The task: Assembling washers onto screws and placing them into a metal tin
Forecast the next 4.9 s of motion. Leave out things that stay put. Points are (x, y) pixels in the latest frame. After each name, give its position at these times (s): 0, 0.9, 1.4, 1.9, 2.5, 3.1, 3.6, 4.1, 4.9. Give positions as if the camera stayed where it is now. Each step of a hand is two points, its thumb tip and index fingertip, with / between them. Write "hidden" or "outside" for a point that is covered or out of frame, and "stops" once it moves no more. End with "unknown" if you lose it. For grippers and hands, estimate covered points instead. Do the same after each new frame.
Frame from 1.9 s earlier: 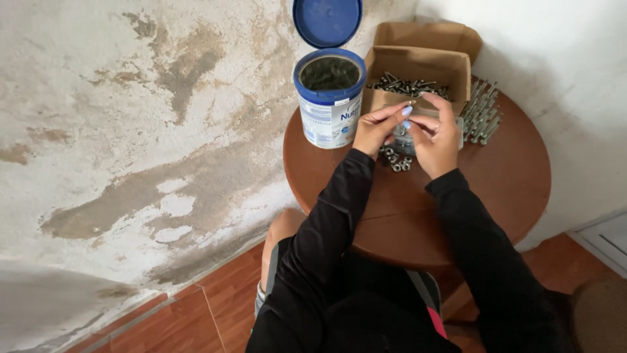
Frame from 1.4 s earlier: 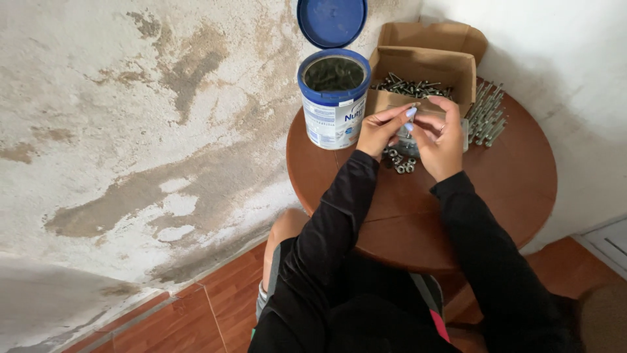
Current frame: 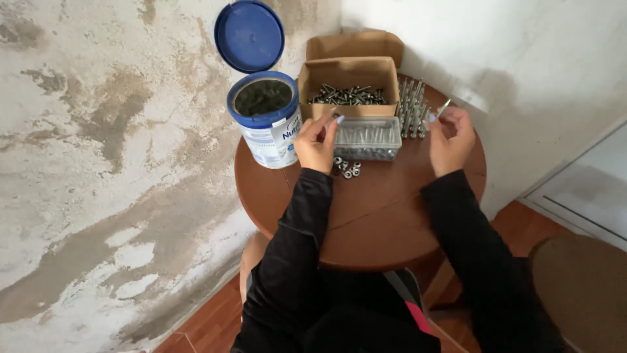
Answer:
long silver screw with washer: (442, 110) (416, 128) (414, 133) hidden hidden hidden hidden hidden hidden
left hand: (339, 122)/(332, 113) (347, 123)/(340, 115) (344, 125)/(338, 118) (341, 137)/(337, 126) (356, 162)/(352, 147) (347, 153)/(341, 141) (338, 150)/(333, 138) (336, 146)/(329, 137) (361, 162)/(350, 169)
right hand: (430, 118)/(444, 112) (413, 137)/(416, 129) (412, 140)/(416, 131) (421, 135)/(433, 129) (430, 132)/(439, 127) (375, 179)/(379, 169) (361, 173)/(363, 165) (349, 175)/(357, 163) (273, 122)/(267, 108)

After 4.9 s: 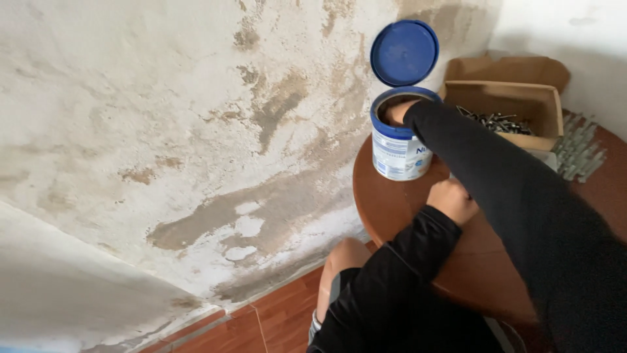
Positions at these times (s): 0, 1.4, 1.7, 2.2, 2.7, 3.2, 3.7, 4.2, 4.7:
long silver screw with washer: hidden hidden hidden (405, 99) (479, 111) (510, 128) (511, 134) (513, 141) (514, 148)
left hand: (483, 194)/(467, 198) (494, 204)/(476, 204) (488, 202)/(471, 207) (502, 196)/(496, 188) (471, 147)/(455, 132) (505, 124)/(460, 86) (554, 169)/(529, 123) (559, 193)/(521, 130) (508, 154)/(511, 135)
right hand: (393, 136)/(389, 122) (403, 186)/(398, 175) (405, 150)/(400, 145) (422, 94)/(410, 90) (498, 119)/(506, 99) (529, 115)/(527, 114) (522, 128)/(529, 120) (531, 128)/(538, 119) (530, 128)/(539, 120)

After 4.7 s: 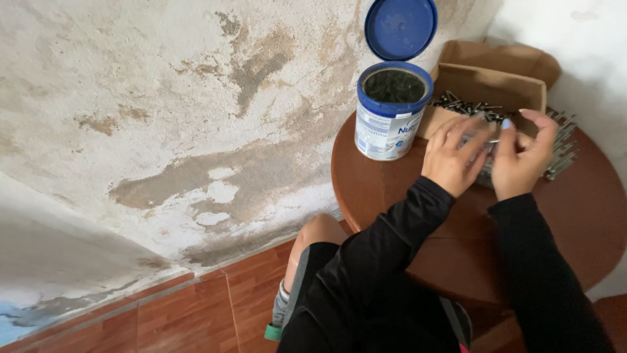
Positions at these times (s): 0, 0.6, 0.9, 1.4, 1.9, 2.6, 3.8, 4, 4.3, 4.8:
long silver screw with washer: (494, 141) (477, 141) (470, 142) (468, 145) (461, 132) stops
left hand: (486, 146)/(492, 128) (468, 150)/(467, 139) (473, 145)/(472, 137) (472, 144)/(466, 130) (469, 133)/(460, 123) (470, 135)/(463, 124) (462, 137)/(460, 134) (462, 133)/(456, 138) (460, 134)/(457, 133) (460, 134)/(459, 130)
right hand: (512, 123)/(522, 114) (447, 136)/(455, 124) (434, 136)/(521, 94) (492, 128)/(527, 106) (475, 144)/(512, 119) (472, 146)/(513, 119) (473, 145)/(520, 121) (471, 144)/(519, 119) (469, 146)/(517, 120) (474, 148)/(515, 121)

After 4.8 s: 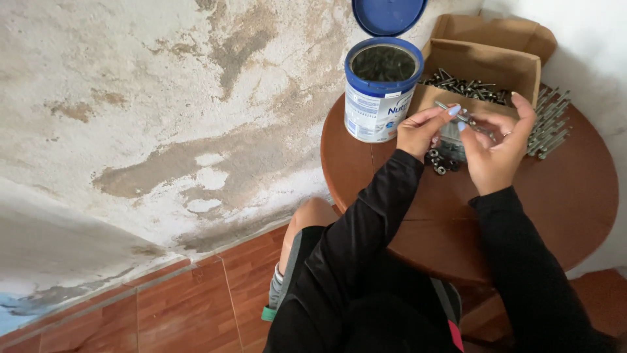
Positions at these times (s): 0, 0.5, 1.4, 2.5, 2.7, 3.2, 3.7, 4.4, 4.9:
right hand: (468, 126)/(511, 96) (478, 119)/(507, 99) (481, 116)/(505, 96) (473, 115)/(504, 96) (474, 116)/(506, 95) (462, 123)/(506, 93) (475, 115)/(501, 99) (463, 120)/(507, 94) (464, 120)/(508, 93)

